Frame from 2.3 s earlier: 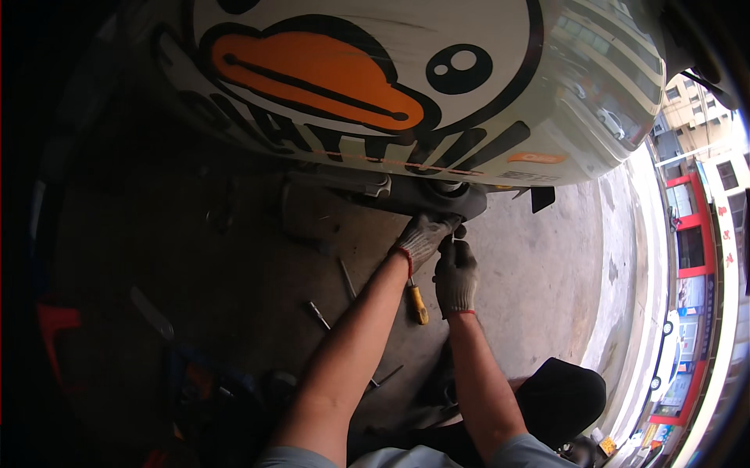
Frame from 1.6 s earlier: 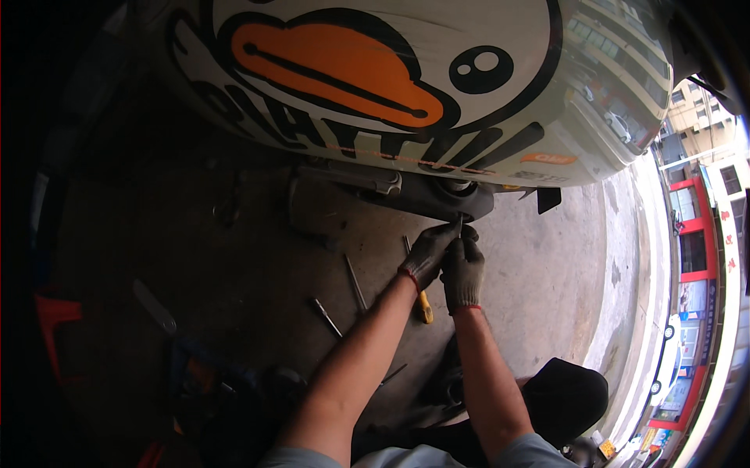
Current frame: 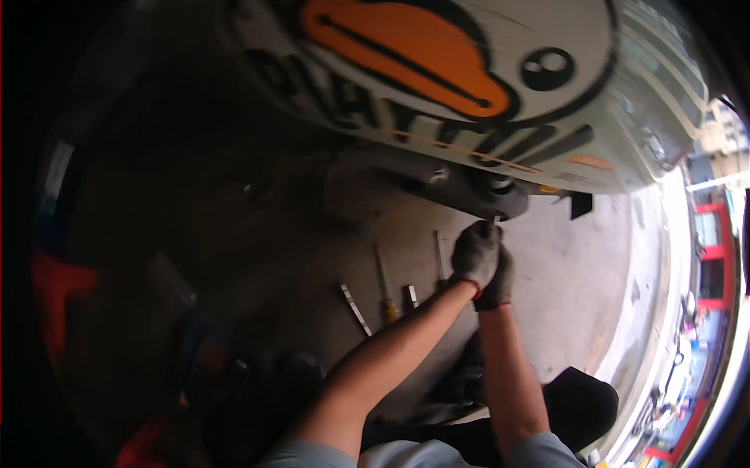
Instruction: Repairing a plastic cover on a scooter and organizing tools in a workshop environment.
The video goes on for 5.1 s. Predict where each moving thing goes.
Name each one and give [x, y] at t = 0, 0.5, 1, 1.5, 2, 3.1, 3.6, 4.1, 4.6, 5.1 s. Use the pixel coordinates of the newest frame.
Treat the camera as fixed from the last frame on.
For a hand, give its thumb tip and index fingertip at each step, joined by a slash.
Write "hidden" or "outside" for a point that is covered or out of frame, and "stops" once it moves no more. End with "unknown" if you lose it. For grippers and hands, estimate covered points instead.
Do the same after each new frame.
short T-handle socket wrench: [496, 225] [435, 272] [409, 314] stops
long gray plastic cover strip: [172, 281] [172, 281] [182, 266] [378, 263] [473, 247] [461, 211] [460, 204] [468, 203] [450, 201] [450, 201]
left hand: [497, 224]/[497, 235] [258, 230]/[250, 225] [202, 272]/[191, 277] [387, 314]/[380, 303] [471, 250]/[467, 244] [420, 190]/[407, 186] [420, 187]/[414, 187] [426, 189]/[410, 179] [426, 194]/[415, 185] [403, 177]/[402, 174]
right hand: [500, 243]/[488, 233] [439, 287]/[437, 291] [415, 321]/[420, 316] [418, 343]/[414, 318] [487, 276]/[484, 270] [485, 234]/[488, 230] [491, 223]/[498, 226] [497, 221]/[530, 190] [492, 218]/[519, 185] [496, 223]/[522, 187]

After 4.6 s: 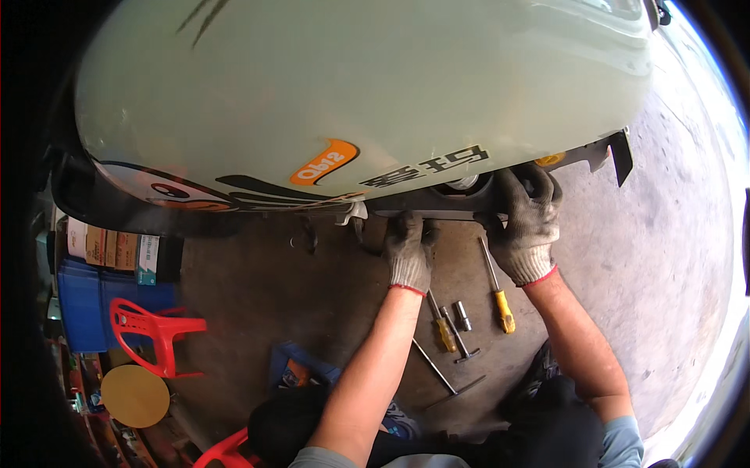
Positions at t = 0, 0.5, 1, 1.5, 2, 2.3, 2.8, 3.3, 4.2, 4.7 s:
yellow-handled screwdriver: [498, 291] [498, 291] [498, 291] [498, 291] [498, 291] [498, 291] [498, 291] [498, 291] [523, 298] [547, 307]
translucent amber-handled screwdriver: [439, 319] [439, 319] [439, 319] [439, 319] [439, 319] [439, 319] [418, 328] [410, 346] [517, 295] [556, 285]
long T-handle socket wrench: [429, 362] [429, 362] [429, 362] [429, 362] [429, 362] [429, 362] [429, 362] [429, 362] [517, 304] [560, 288]
short T-handle socket wrench: [455, 332] [455, 332] [455, 332] [455, 332] [455, 332] [446, 321] [454, 324] [460, 318] [532, 319] [557, 330]
chrome socket: [462, 316] [462, 316] [462, 316] [462, 316] hidden hidden hidden [458, 329] [537, 318] [560, 328]
left hand: [415, 212]/[408, 204] [381, 204]/[389, 198] [338, 236]/[307, 237] [293, 221]/[292, 228] [330, 220]/[340, 218] [417, 302]/[404, 306] [424, 330]/[415, 331] [420, 350]/[407, 354] [504, 309]/[510, 303] [534, 299]/[533, 301]
right hand: [491, 216]/[501, 166] [502, 220]/[507, 168] [525, 226]/[531, 179] [513, 290]/[515, 272] [461, 324]/[456, 315] [461, 323]/[459, 312] [465, 334]/[467, 322] [467, 331]/[465, 325] [521, 325]/[518, 326] [547, 330]/[539, 338]

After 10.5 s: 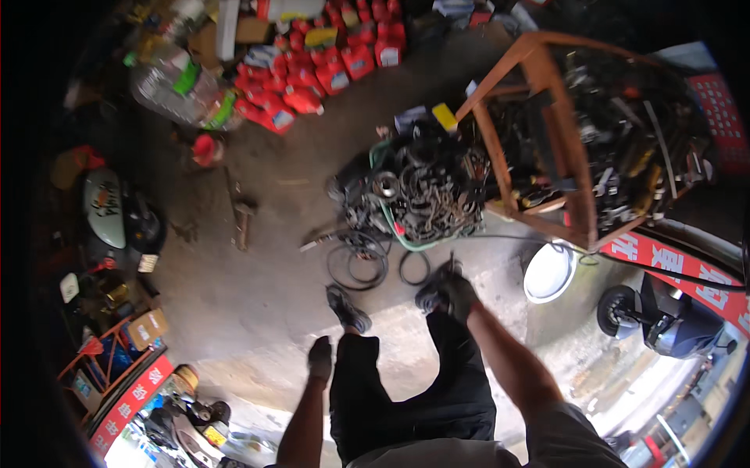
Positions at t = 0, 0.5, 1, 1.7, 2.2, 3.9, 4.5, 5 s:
black air hose: [359, 260] [359, 260] [359, 260] [372, 264] [376, 272] [404, 270] [383, 274] [370, 271]
left hand: [343, 343]/[340, 336] [337, 394]/[338, 392] [327, 286]/[326, 286] [334, 269]/[339, 265] [349, 306]/[353, 301] [403, 328]/[400, 328] [387, 319]/[392, 316] [294, 350]/[292, 347]
right hand: [453, 278]/[451, 275] [493, 160]/[504, 149] [569, 195]/[581, 179] [349, 276]/[349, 267] [350, 316]/[351, 311] [475, 307]/[463, 307] [428, 314]/[422, 316] [394, 301]/[393, 302]

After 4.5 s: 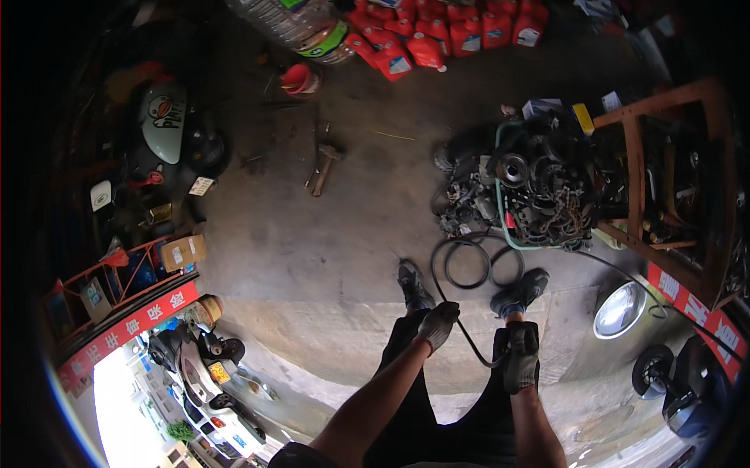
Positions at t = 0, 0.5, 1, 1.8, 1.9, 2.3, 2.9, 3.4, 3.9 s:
black air hose: [464, 264] [455, 259] [449, 256] [453, 257] [456, 260] [459, 261] [455, 255] [460, 255] [497, 293]
wooden-handled hammer: [325, 168] [325, 168] [325, 168] [325, 168] [325, 168] [325, 168] [332, 170] [394, 239] [464, 287]
short reddish-brown inflator tube: [318, 158] [318, 158] [318, 158] [316, 149] [317, 148] [313, 171] [323, 188] [375, 233] [532, 391]
left hand: [454, 315]/[459, 313] [335, 325]/[334, 321] [326, 188]/[323, 183] [318, 173]/[313, 167] [318, 173]/[311, 167] [320, 186]/[316, 186] [334, 196]/[334, 194] [381, 267]/[374, 270] [441, 318]/[435, 314]
right hand: [520, 328]/[510, 327] [484, 302]/[480, 302] [417, 286]/[419, 288] [403, 288]/[408, 286] [406, 294]/[410, 291] [403, 296]/[410, 294] [396, 291]/[398, 293] [365, 282]/[374, 280] [487, 414]/[488, 415]

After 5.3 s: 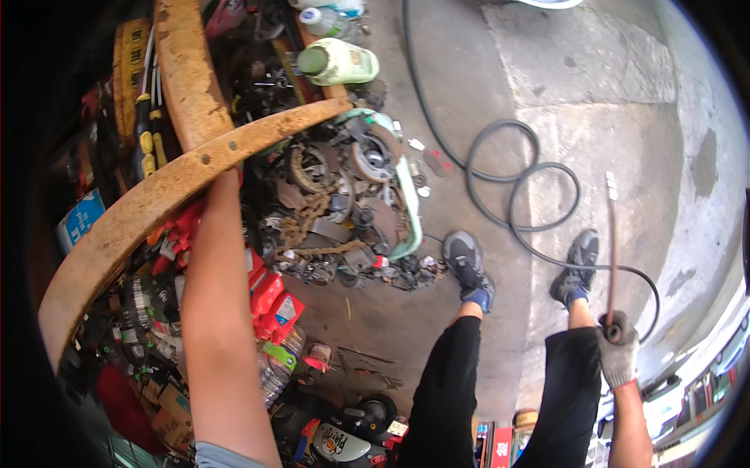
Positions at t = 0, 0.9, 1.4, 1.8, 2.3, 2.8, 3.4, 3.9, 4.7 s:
black air hose: [530, 193] [626, 269] [635, 280] [620, 274] [609, 269] [551, 187] [550, 175] [587, 280] hidden
short reddish-brown inflator tube: [613, 252] [598, 371] [573, 442] [557, 467] [593, 361] [661, 219] [607, 227] hidden hidden
left hand: [230, 125]/[226, 122] [583, 395]/[584, 378] [578, 447]/[567, 440] outside [600, 376]/[588, 360] [495, 269]/[473, 266] [463, 165]/[448, 171] [536, 286]/[498, 272] unknown
right hand: [602, 330]/[608, 319] [648, 372]/[660, 337] [620, 427]/[618, 416] [592, 463]/[595, 454] [689, 261]/[660, 255] [574, 241]/[567, 233] [544, 225]/[542, 213] [642, 327]/[648, 309] unknown

